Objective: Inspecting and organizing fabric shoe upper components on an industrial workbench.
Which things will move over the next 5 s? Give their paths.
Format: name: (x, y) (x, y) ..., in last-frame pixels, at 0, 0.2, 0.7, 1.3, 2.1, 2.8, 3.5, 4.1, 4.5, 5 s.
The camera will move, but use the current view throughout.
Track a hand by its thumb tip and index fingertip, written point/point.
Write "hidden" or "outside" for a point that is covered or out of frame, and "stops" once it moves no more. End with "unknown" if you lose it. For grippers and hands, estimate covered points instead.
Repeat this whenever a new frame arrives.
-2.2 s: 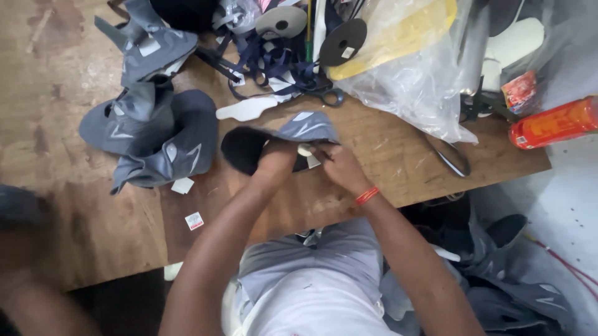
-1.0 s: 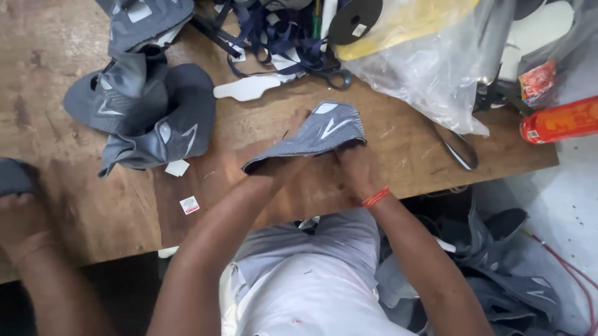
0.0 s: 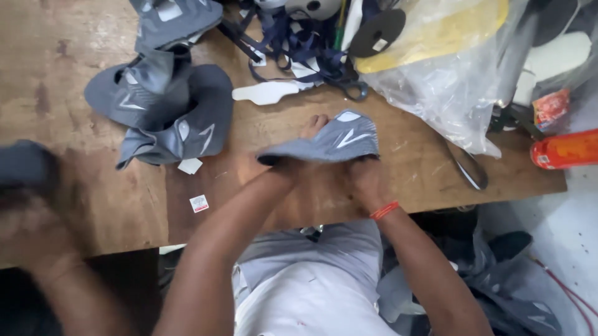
grey fabric shoe upper: (332, 140) (324, 151) (322, 145) (321, 159) (326, 141) (340, 139) (353, 132) (358, 134) (358, 137) (358, 150)
left hand: (333, 145)/(338, 120) (325, 161)/(334, 131) (320, 154)/(324, 128) (317, 172)/(319, 155) (344, 181)/(341, 160) (325, 150)/(325, 136) (329, 150)/(333, 132) (326, 162)/(338, 145) (325, 168)/(338, 150) (345, 190)/(340, 159)
right hand: (349, 167)/(347, 158) (339, 169)/(341, 155) (315, 191)/(325, 156) (334, 165)/(329, 151) (354, 167)/(348, 148) (332, 173)/(318, 151) (332, 155)/(340, 128) (348, 141)/(352, 125) (351, 153)/(354, 134) (364, 174)/(352, 155)

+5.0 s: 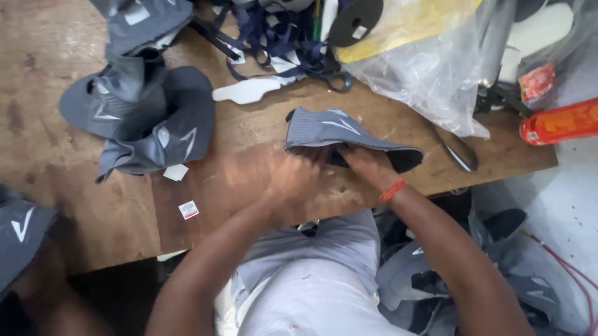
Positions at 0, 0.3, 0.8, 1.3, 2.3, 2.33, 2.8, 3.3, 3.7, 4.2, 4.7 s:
grey fabric shoe upper: (341, 133) (331, 141) (349, 133) (333, 131) hidden hidden hidden hidden hidden hidden hidden
grey fabric shoe upper: (142, 21) (142, 21) (142, 21) (142, 21) (142, 21) (121, 5) outside (362, 202) (355, 215) (339, 130) (317, 123)
left hand: (331, 173)/(323, 142) (318, 174)/(316, 152) (325, 197)/(327, 159) (331, 215)/(335, 202) (236, 58)/outside (210, 49)/outside (186, 81)/(185, 15) (337, 181)/(343, 167) (311, 133)/(316, 114) (276, 105)/(295, 121) (334, 133)/(320, 118)
right hand: (349, 156)/(336, 138) (331, 161)/(328, 150) (347, 138)/(343, 127) (309, 159)/(296, 145) (300, 188)/(297, 177) (300, 188)/(297, 176) (305, 175)/(312, 152) (378, 179)/(374, 154) (374, 187)/(370, 164) (375, 149)/(365, 142) (309, 168)/(308, 175)

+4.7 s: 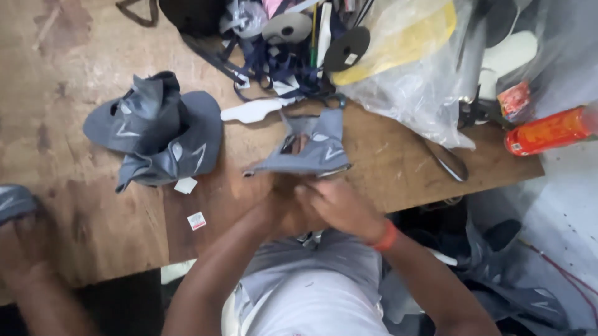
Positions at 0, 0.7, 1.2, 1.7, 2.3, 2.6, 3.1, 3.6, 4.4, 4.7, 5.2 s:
grey fabric shoe upper: (308, 149) (324, 130) (327, 138) (334, 129) (328, 124) (334, 138) (326, 155) (335, 152) (322, 144) (319, 148) (313, 141)
left hand: (329, 158)/(316, 145) (318, 145)/(317, 144) (318, 177)/(320, 161) (323, 174)/(325, 153) (329, 172)/(327, 160) (329, 171)/(327, 158) (323, 180)/(324, 168) (324, 165)/(328, 156) (298, 177)/(308, 165) (306, 181)/(312, 166) (309, 165)/(313, 149)
right hand: (304, 191)/(304, 197) (329, 161)/(334, 144) (336, 154)/(336, 152) (332, 153)/(330, 150) (328, 145)/(331, 145) (339, 163)/(343, 161) (331, 162)/(325, 146) (332, 170)/(335, 167) (331, 180)/(331, 151) (326, 179)/(319, 159) (326, 178)/(318, 161)

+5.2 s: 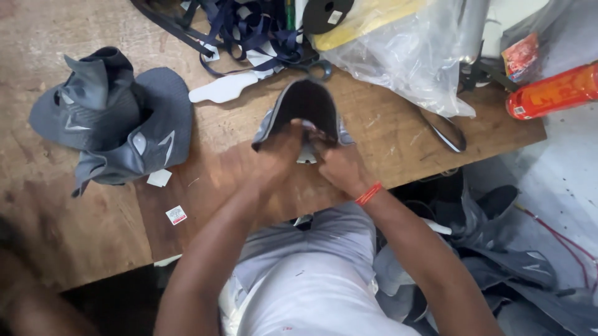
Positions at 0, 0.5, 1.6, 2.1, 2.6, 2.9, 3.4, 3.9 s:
grey fabric shoe upper: (303, 110) (307, 143) (322, 120) (286, 117) (281, 127) (285, 135) (292, 124) (291, 133)
left hand: (299, 138)/(303, 119) (289, 158)/(304, 142) (317, 169)/(317, 162) (285, 135)/(290, 117) (283, 132)/(285, 115) (301, 145)/(297, 121) (301, 123)/(301, 99) (298, 137)/(299, 112)
right hand: (319, 151)/(310, 133) (314, 153)/(310, 138) (336, 130)/(329, 119) (299, 150)/(302, 134) (299, 152)/(305, 127) (307, 147)/(306, 135) (323, 139)/(321, 126) (318, 149)/(319, 140)

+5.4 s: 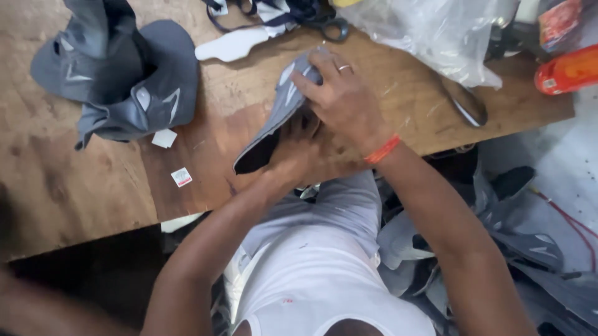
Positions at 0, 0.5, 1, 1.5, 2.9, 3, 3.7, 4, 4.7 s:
grey fabric shoe upper: (283, 107) (323, 107) (344, 98) (343, 96) (342, 105) (344, 104) (349, 103) (337, 112) (526, 164)
left hand: (319, 147)/(327, 122) (309, 117)/(307, 85) (314, 112)/(312, 93) (312, 114)/(313, 103) (312, 147)/(314, 130) (316, 153)/(316, 129) (332, 172)/(333, 130) (337, 172)/(321, 149) (318, 26)/(315, 13)
right hand: (317, 89)/(290, 65) (295, 183)/(288, 172) (331, 109)/(323, 96) (319, 111)/(328, 96) (343, 124)/(338, 103) (349, 123)/(336, 102) (343, 112)/(336, 95) (316, 136)/(297, 120) (290, 163)/(282, 153)

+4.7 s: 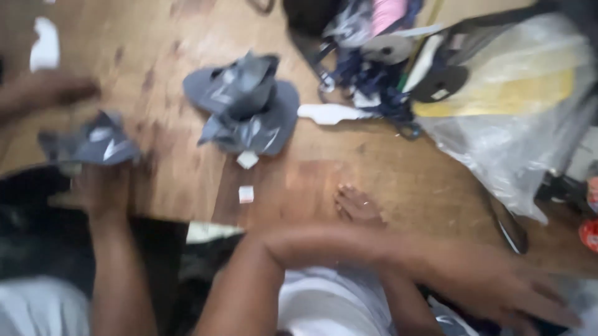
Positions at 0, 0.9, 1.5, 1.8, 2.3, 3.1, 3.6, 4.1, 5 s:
grey fabric shoe upper: (232, 86) (296, 39) (394, 216) (381, 229) (393, 171) (405, 147) (415, 157) (402, 157) (415, 147)
left hand: (414, 114)/(415, 105) (267, 44)/(274, 19) (394, 195)/(390, 177) (382, 167)/(380, 129) (411, 239)/(404, 228) (381, 172)/(388, 160) (385, 193)/(400, 166) (404, 210)/(415, 175) (397, 196)/(399, 174)
right hand: (339, 209)/(337, 198) (344, 202)/(343, 189) (420, 214)/(431, 187) (426, 220)/(431, 192) (431, 188)/(426, 167) (410, 172)/(403, 178) (406, 183)/(415, 181) (385, 177)/(381, 160) (397, 174)/(396, 170)

